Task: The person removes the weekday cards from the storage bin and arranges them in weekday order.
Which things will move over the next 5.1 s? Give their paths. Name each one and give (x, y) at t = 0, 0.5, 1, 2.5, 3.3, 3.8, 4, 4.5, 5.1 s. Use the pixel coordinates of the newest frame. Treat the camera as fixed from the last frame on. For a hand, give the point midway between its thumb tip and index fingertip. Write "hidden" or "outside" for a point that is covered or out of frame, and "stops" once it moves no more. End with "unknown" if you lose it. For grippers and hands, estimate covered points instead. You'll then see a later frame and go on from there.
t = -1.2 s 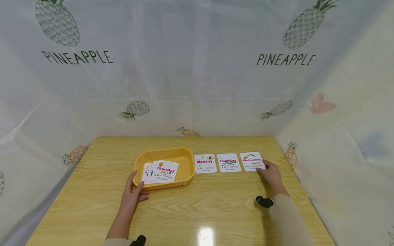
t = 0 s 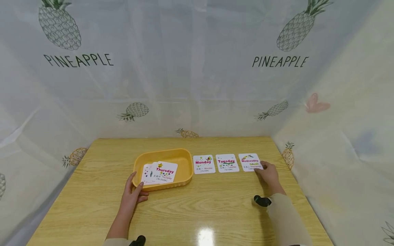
Thursday flashcard: (164, 172) (164, 172) (164, 172) (164, 172) (164, 172) (162, 171) (163, 171) (160, 173) (155, 173)
right hand: (262, 168) (251, 163) (224, 162) (173, 167) (166, 168) (163, 170) stops

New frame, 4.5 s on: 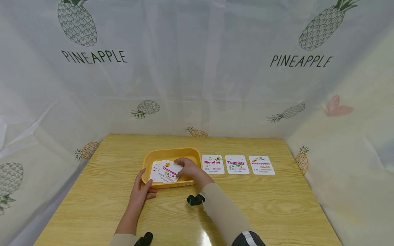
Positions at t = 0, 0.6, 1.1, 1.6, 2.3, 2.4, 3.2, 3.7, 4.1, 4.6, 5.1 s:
Thursday flashcard: (170, 172) (165, 171) (165, 171) (167, 171) (167, 171) (167, 171) (169, 169) (170, 169) (174, 165) (181, 160) (189, 162)
right hand: (174, 171) (174, 171) (173, 172) (175, 171) (174, 171) (174, 172) (176, 170) (175, 166) (180, 156) (188, 152) (199, 155)

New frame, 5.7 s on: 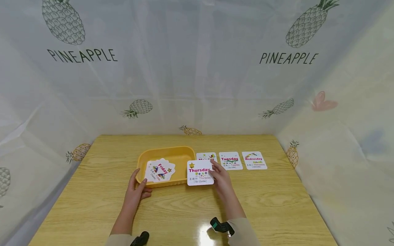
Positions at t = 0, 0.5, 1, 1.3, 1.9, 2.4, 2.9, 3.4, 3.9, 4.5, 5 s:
Thursday flashcard: (200, 172) (211, 182) stops
right hand: (211, 167) (219, 178) (218, 179) (217, 180) (216, 181) (215, 181) (215, 181) (215, 180) (201, 172) (180, 168) (169, 169)

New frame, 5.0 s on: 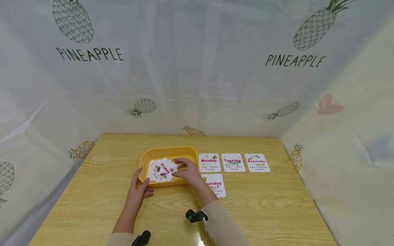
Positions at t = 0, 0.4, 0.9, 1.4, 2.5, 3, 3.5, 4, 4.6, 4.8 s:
Friday flashcard: (163, 169) (163, 169) (162, 169) (162, 170) (163, 169) (163, 169) (165, 166) (167, 167) (174, 161) (175, 160)
right hand: (172, 169) (169, 168) (165, 168) (166, 169) (169, 168) (170, 168) (172, 166) (176, 159) (180, 149) (182, 149)

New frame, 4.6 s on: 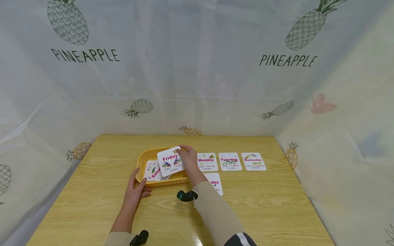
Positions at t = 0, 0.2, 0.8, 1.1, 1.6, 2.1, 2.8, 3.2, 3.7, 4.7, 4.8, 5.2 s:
Friday flashcard: (171, 161) (172, 160) (180, 169) (187, 171) (201, 171) (216, 177) (231, 181) (235, 182) stops
right hand: (177, 149) (179, 149) (185, 158) (191, 161) (206, 167) (220, 175) (237, 179) (241, 181) stops

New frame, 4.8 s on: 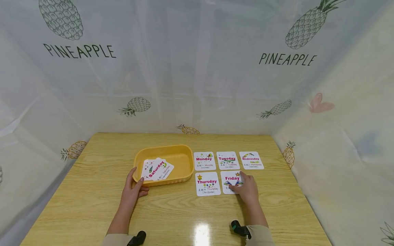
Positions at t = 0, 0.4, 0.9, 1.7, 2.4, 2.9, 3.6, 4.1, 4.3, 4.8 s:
right hand: (238, 181) (238, 182) (238, 182) (238, 182) (232, 178) (203, 174) (174, 173) (163, 170) (161, 170) (159, 172)

